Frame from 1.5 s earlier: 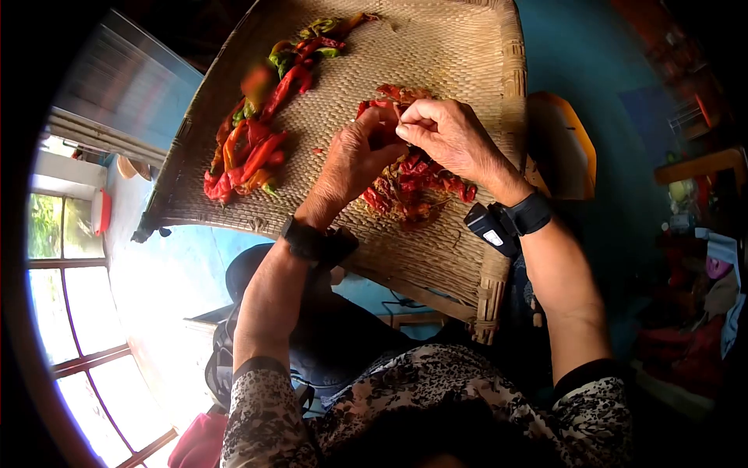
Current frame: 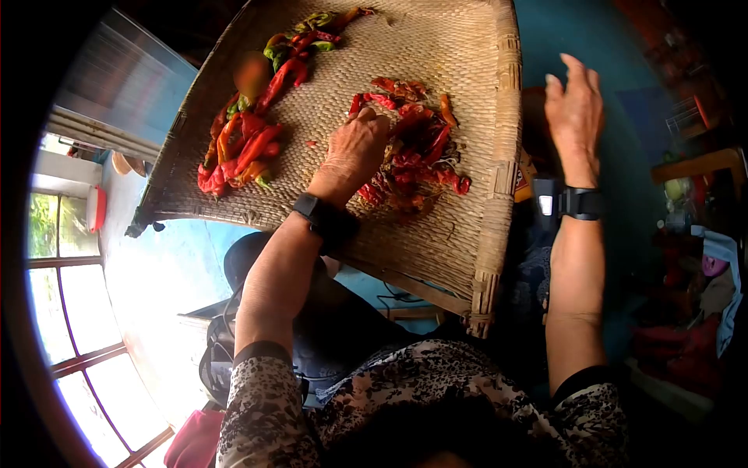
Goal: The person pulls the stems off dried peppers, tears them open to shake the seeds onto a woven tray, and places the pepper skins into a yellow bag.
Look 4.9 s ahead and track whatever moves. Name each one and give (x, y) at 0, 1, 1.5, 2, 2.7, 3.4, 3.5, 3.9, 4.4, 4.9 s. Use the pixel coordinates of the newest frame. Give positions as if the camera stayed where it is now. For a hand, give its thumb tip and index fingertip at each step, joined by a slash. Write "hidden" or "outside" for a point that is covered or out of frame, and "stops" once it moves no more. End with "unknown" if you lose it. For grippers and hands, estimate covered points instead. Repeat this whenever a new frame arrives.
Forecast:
long red dried pepper: (370, 193) (370, 193) (370, 193) (363, 191) (513, 79) hidden hidden hidden hidden hidden
dark red dried pepper skin: hidden hidden (385, 134) (543, 94) hidden hidden hidden hidden hidden hidden
red dried pepper skin: hidden hidden hidden hidden hidden (407, 125) (416, 110) hidden hidden hidden
left hand: (385, 135)/(379, 129) (327, 161)/(340, 149) (376, 136)/(377, 117) (351, 181)/(343, 173) (394, 152)/(390, 144) (415, 136)/(409, 125) (417, 144)/(406, 131) (400, 167)/(396, 152) (402, 153)/(399, 141) (380, 179)/(387, 174)
right hand: (555, 73)/(565, 51) (558, 75)/(563, 62) (389, 140)/(406, 140) (561, 81)/(570, 70) (510, 63)/(510, 73) (412, 124)/(416, 115) (431, 102)/(441, 103) (551, 86)/(560, 77) (404, 135)/(410, 128) (539, 79)/(547, 66)

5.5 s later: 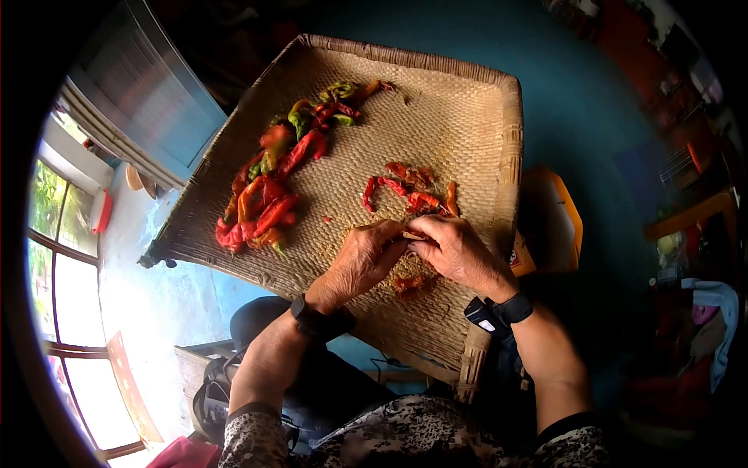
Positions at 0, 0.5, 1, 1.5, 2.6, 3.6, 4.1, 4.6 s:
thin red dried pepper skin: (411, 235) (532, 166) hidden hidden hidden hidden hidden hidden
mottled orange-red dried pepper: (409, 174) (409, 174) (409, 174) (409, 174) (409, 174) (437, 197) hidden hidden
thin red dried pepper skin: hidden hidden hidden hidden hidden hidden (410, 220) (476, 179)
left hand: (407, 243)/(408, 232) (394, 222)/(395, 214) (434, 253)/(443, 229) (397, 228)/(400, 220) (410, 215)/(410, 192) (396, 228)/(399, 216) (416, 224)/(419, 217) (397, 202)/(396, 200)
right hand: (410, 243)/(411, 226) (545, 166)/(548, 169) (486, 205)/(487, 196) (433, 250)/(430, 236) (516, 181)/(519, 167) (445, 202)/(448, 204) (473, 202)/(477, 176) (493, 188)/(498, 196)

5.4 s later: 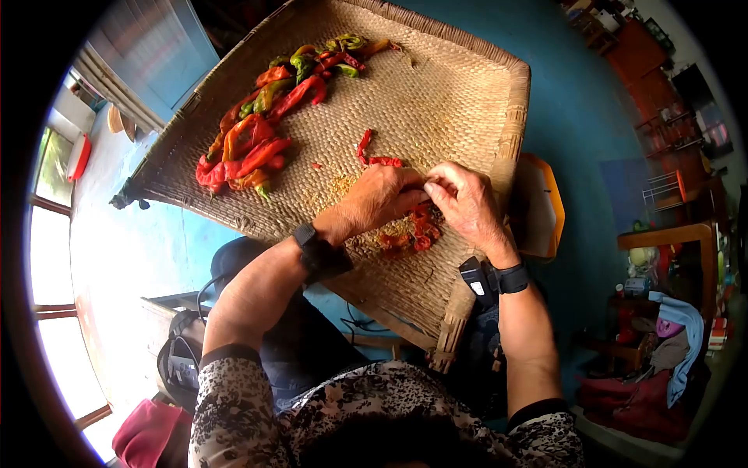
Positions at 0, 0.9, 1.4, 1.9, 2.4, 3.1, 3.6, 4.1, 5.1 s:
small orange dried pepper: hidden (430, 191) (537, 154) hidden hidden hidden hidden hidden hidden
wrinkled red dried pepper: (365, 146) (365, 146) (365, 146) (365, 146) (402, 153) (455, 166) hidden hidden hidden
bright red dried pepper: (387, 161) (387, 161) (397, 167) (430, 185) hidden hidden hidden hidden hidden
small red pepper scrap: hidden hidden (410, 180) (410, 180) (410, 180) (410, 180) (434, 170) (460, 160) hidden
slender red pepper strip: hidden hidden hidden hidden hidden hidden hidden (401, 195) (420, 191)
left hand: (424, 195)/(421, 185) (392, 170)/(389, 165) (388, 154)/(388, 151) (420, 177)/(420, 170) (375, 159)/(371, 154) (405, 165)/(406, 159) (404, 181)/(406, 177) (393, 189)/(402, 167) (400, 184)/(403, 164)
right hand: (429, 182)/(433, 174) (447, 180)/(437, 174) (533, 166)/(539, 162) (435, 187)/(442, 183) (512, 161)/(521, 141) (468, 154)/(468, 150) (509, 156)/(516, 141) (464, 152)/(466, 149) (452, 169)/(455, 167)

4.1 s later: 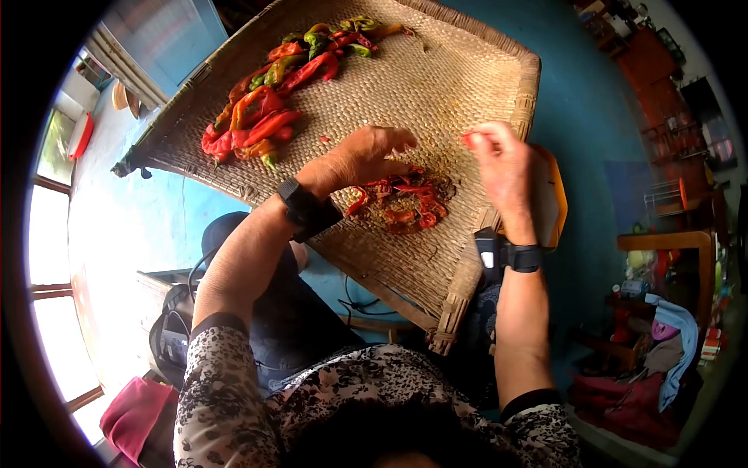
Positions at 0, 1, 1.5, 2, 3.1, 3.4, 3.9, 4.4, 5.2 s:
slender red pepper strip: (409, 171) (428, 168) (560, 156) hidden hidden hidden hidden hidden hidden
red pepper scrap on a stalk: hidden (445, 141) (581, 144) (572, 147) hidden hidden hidden hidden hidden
dark dried pepper scrap: hidden hidden hidden hidden (380, 167) (402, 161) (542, 149) hidden hidden
left hand: (402, 164)/(411, 143) (409, 158)/(413, 139) (402, 156)/(403, 152) (392, 150)/(398, 145) (369, 168)/(372, 159) (390, 160)/(390, 151) (398, 158)/(397, 153) (409, 156)/(407, 151) (393, 163)/(393, 163)
right hand: (475, 130)/(477, 128) (462, 146)/(465, 145) (591, 158)/(592, 155) (576, 160)/(580, 158) (566, 149)/(571, 147) (444, 164)/(448, 142) (554, 143)/(558, 141) (440, 162)/(444, 153) (527, 145)/(534, 133)

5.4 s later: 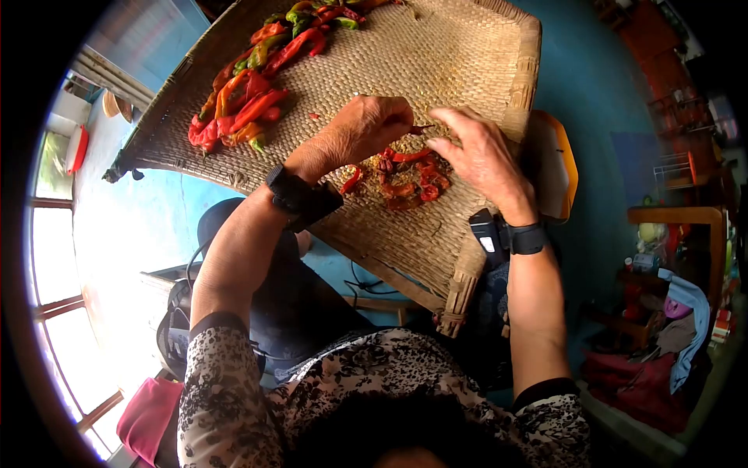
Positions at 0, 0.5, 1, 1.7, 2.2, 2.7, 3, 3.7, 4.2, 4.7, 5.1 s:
dark red pepper scrap: (417, 130) (548, 102) hidden hidden hidden hidden hidden hidden hidden hidden hidden
bright red pepper strip: (409, 156) (419, 154) (425, 116) hidden hidden hidden hidden hidden hidden hidden hidden
curled red pepper skin: (429, 191) (429, 191) (429, 191) (429, 191) hidden hidden hidden hidden hidden (519, 104) hidden
left hand: (404, 123)/(405, 121) (410, 158)/(410, 143) (424, 120)/(427, 118) (416, 161)/(422, 156) (396, 156)/(403, 150) (404, 165)/(402, 158) (408, 184)/(414, 174) (390, 170)/(393, 167) (403, 158)/(402, 151) (409, 178)/(407, 163) (405, 170)/(406, 161)
right hand: (434, 133)/(437, 115) (551, 102)/(551, 102) (439, 138)/(446, 121) (565, 125)/(575, 118) (438, 169)/(438, 155) (441, 145)/(444, 148) (546, 107)/(545, 111) (433, 180)/(430, 168) (422, 169)/(428, 153) (526, 112)/(530, 110) (470, 137)/(472, 120)

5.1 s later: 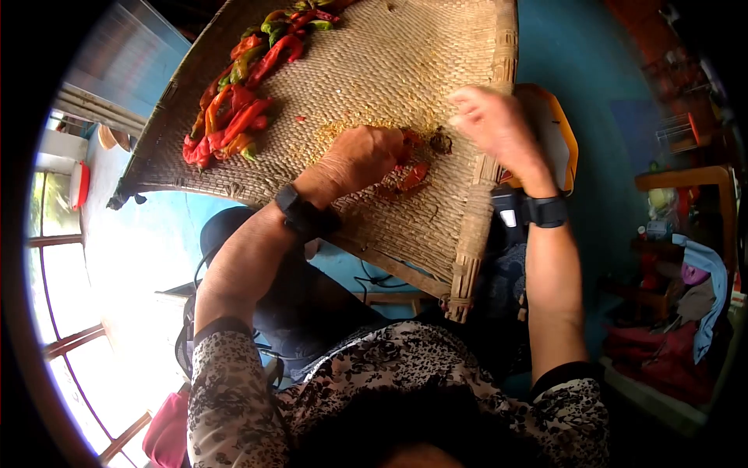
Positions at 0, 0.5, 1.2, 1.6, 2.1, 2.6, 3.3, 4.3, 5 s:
orange-red pepper skin: (413, 178) (413, 178) (413, 178) (394, 186) hidden hidden hidden hidden hidden
brownish dried pepper scrap: hidden hidden hidden (351, 145) (351, 145) (351, 145) (390, 118) hidden hidden
left hand: (395, 159)/(395, 150) (398, 120)/(417, 89) (398, 145)/(396, 150) (388, 189)/(385, 179) (405, 120)/(403, 128) (374, 133)/(382, 122) (378, 127)/(377, 115) (379, 129)/(374, 126) (363, 156)/(354, 142)
right hand: (453, 116)/(452, 99) (499, 67)/(503, 63) (426, 157)/(413, 153) (439, 127)/(443, 121) (423, 110)/(427, 90) (452, 74)/(452, 84) (407, 127)/(411, 104) (562, 87)/(568, 78) (502, 66)/(498, 65)

